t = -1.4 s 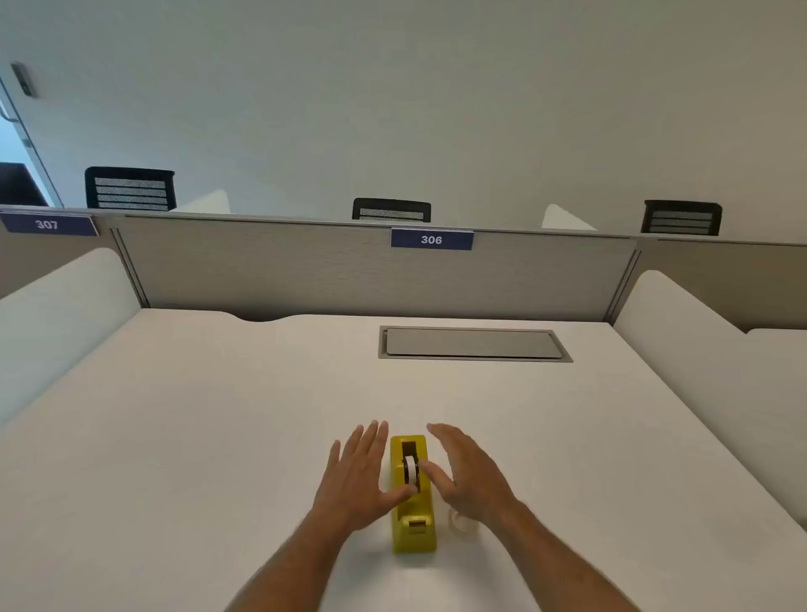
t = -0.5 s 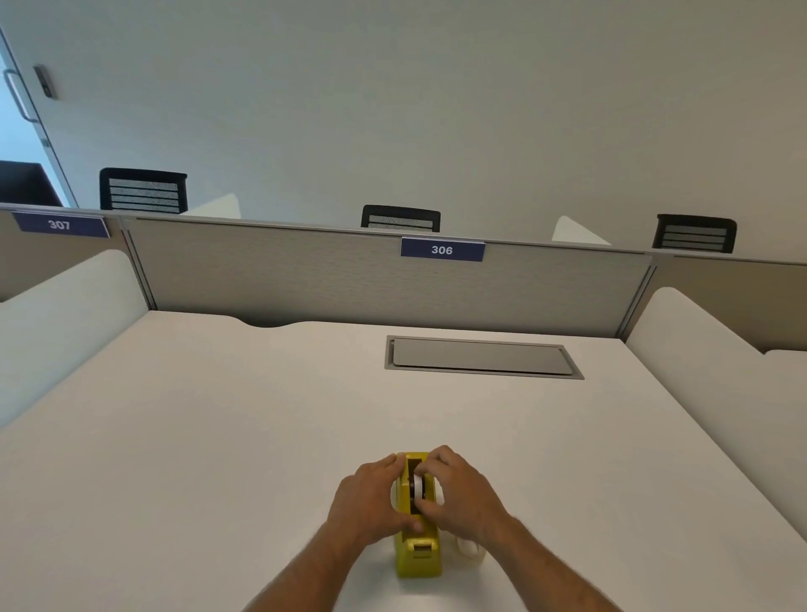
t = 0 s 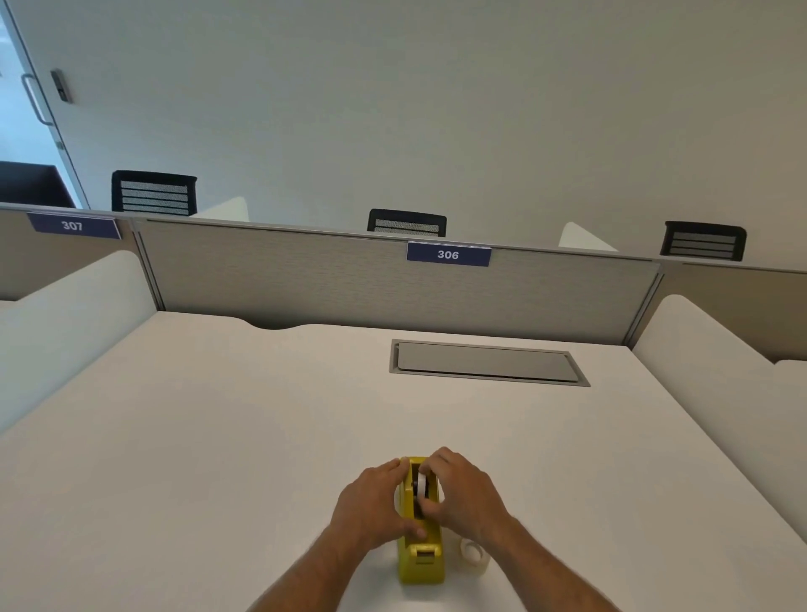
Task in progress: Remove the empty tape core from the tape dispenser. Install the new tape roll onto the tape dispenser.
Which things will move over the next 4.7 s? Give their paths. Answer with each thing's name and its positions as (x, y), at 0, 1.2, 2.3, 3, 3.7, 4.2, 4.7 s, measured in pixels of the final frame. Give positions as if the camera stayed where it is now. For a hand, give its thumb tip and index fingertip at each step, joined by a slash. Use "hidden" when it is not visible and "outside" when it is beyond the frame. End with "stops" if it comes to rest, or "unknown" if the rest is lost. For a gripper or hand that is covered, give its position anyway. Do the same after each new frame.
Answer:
empty white tape core: (422, 485) (420, 470) (431, 487) (472, 502) stops
left hand: (429, 531)/(408, 453) (408, 475)/(422, 465) (423, 473)/(434, 470) (412, 482)/(413, 471) stops
right hand: (414, 495)/(418, 471) (416, 487)/(418, 460) (428, 491)/(428, 474) (473, 497)/(478, 496) (431, 542)/(441, 472) (420, 557)/(434, 477) (452, 568)/(451, 511)

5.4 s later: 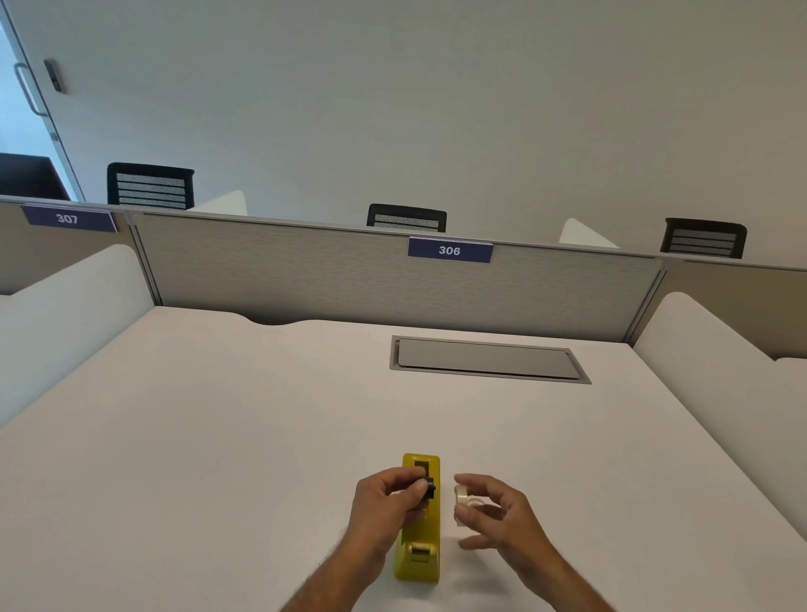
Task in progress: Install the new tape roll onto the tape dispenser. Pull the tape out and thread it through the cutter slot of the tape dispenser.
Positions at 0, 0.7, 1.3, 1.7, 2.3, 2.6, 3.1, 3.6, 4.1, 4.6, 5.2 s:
new clear tape roll: (462, 501) (455, 490) (444, 496) (438, 495) (427, 485) (422, 482) (423, 480) (420, 489) stops
left hand: (421, 486)/(421, 473) (440, 494)/(440, 473) (432, 498)/(445, 474) (429, 497)/(448, 476) (420, 518)/(407, 463) (425, 532)/(403, 456) (424, 531)/(401, 455) (424, 530)/(401, 454) (423, 529)/(402, 454) (421, 505)/(417, 461) (424, 502)/(422, 463)
right hand: (453, 517)/(455, 484) (444, 517)/(450, 474) (437, 520)/(437, 476) (429, 527)/(432, 475) (419, 509)/(421, 465) (417, 507)/(412, 465) (421, 501)/(414, 460) (416, 504)/(410, 463) (413, 500)/(411, 466) (418, 495)/(408, 477) (416, 494)/(419, 496)

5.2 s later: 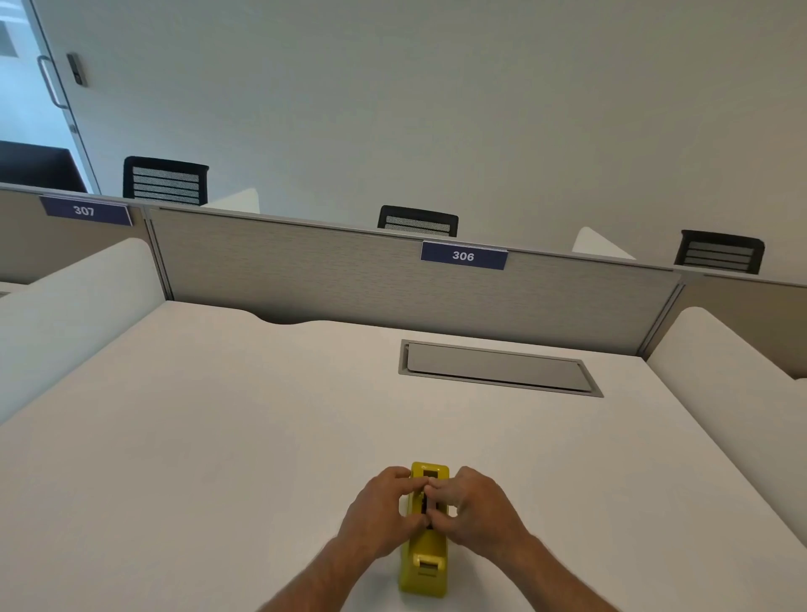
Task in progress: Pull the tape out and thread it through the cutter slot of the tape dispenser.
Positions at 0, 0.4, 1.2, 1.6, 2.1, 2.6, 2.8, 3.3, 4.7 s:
right hand: (425, 506)/(428, 507) (427, 499)/(424, 500) (430, 497)/(421, 490) (431, 499)/(430, 501) (433, 494)/(428, 495) (429, 500)/(429, 498) (430, 500)/(426, 494) (429, 500)/(426, 492) (430, 492)/(422, 487)

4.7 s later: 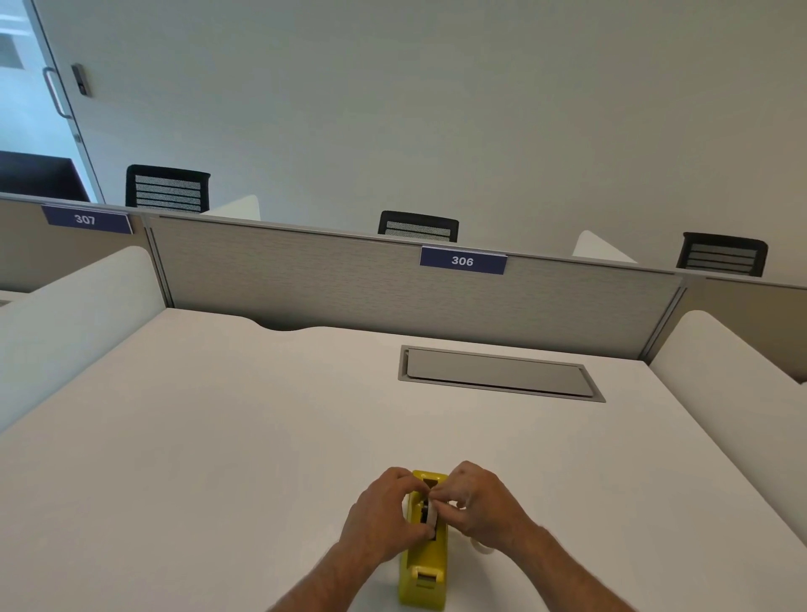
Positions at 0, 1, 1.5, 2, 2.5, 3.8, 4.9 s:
right hand: (428, 502)/(421, 496) (429, 498)/(423, 496) (429, 506)/(420, 499) (428, 501)/(422, 496) (429, 507)/(422, 498) (429, 501)/(423, 494) (429, 521)/(423, 496)

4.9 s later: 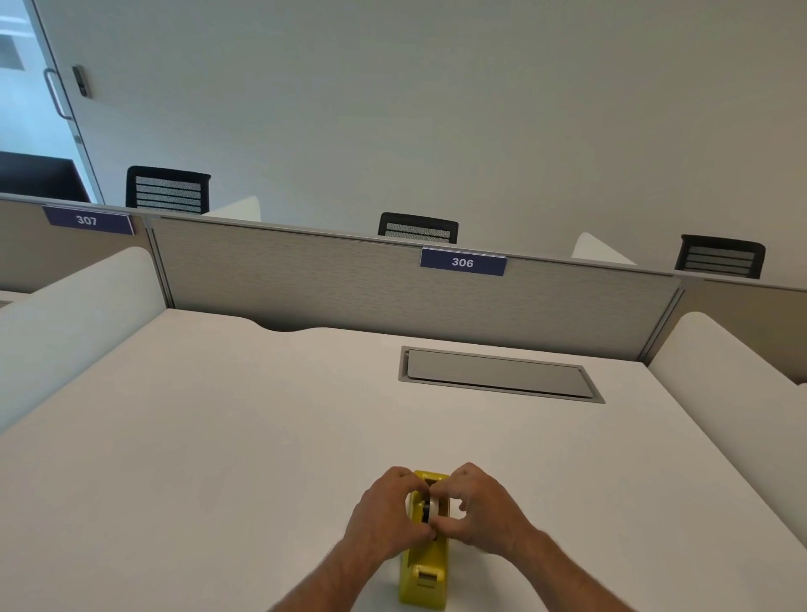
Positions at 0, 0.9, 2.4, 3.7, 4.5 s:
right hand: (430, 520)/(424, 495) (431, 509)/(427, 501) stops

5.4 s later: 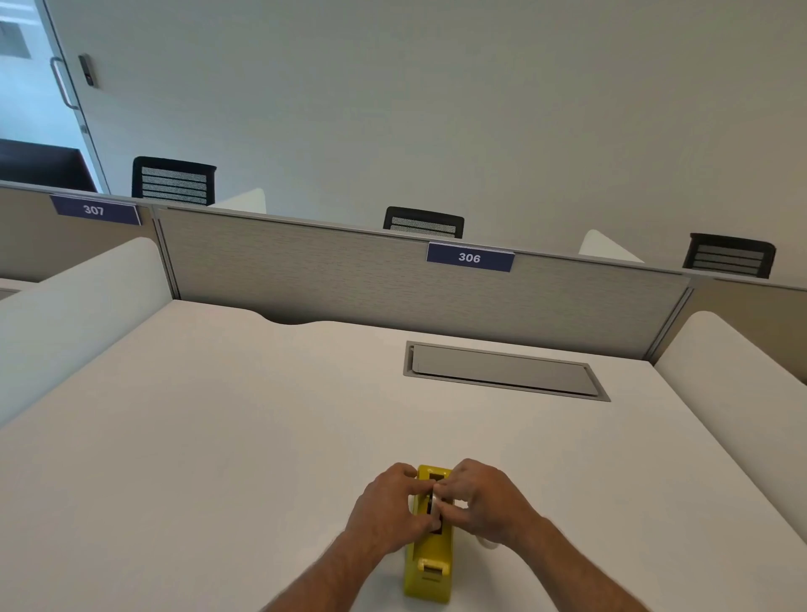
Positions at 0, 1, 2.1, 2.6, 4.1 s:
left hand: (446, 520)/(439, 479) (444, 519)/(434, 477) (429, 539)/(426, 471) stops
right hand: (436, 500)/(429, 497) (439, 509)/(441, 510) (433, 515)/(438, 513) (430, 534)/(436, 528) (433, 607)/(440, 588)

